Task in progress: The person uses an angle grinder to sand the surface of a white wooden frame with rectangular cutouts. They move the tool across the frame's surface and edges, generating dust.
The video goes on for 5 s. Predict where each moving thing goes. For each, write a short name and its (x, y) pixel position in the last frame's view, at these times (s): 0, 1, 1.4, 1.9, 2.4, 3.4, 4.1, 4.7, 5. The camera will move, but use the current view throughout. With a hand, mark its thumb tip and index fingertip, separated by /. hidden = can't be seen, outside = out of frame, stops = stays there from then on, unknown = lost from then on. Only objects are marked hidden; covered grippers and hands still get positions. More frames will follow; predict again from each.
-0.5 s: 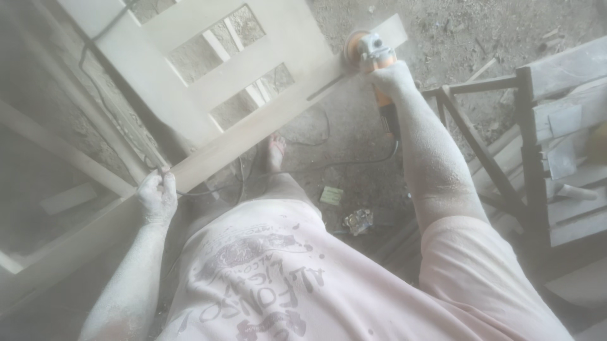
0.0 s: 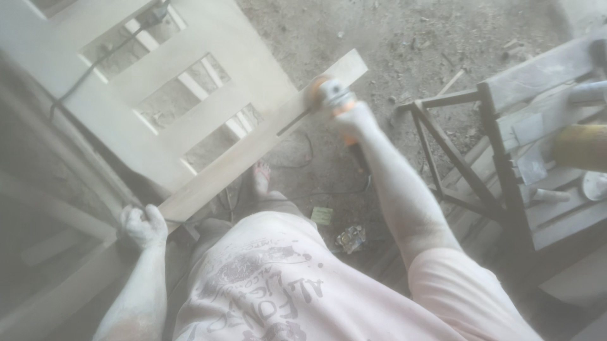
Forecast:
orange and black angle grinder: (342, 116) (359, 88) (359, 89) (337, 106) (335, 117) (213, 196) (283, 154) (179, 237) (287, 155)
black power cord: (194, 227) (232, 203) (218, 213) (194, 216) (194, 222) (192, 234) (185, 263) (177, 272) (164, 271)
left hand: (148, 206)/(146, 218) (148, 207)/(146, 215) (149, 210)/(146, 218) (152, 201)/(147, 211) (154, 200)/(147, 213) (143, 215)/(145, 220) (90, 262)/(96, 272) (86, 270)/(94, 272) (36, 313)/(46, 293)
right hand: (329, 118)/(339, 113) (348, 90)/(358, 87) (350, 95)/(360, 95) (328, 107)/(334, 106) (328, 121)/(337, 122) (211, 209)/(222, 201) (269, 154)/(283, 140) (188, 255)/(194, 237) (271, 159)/(284, 156)

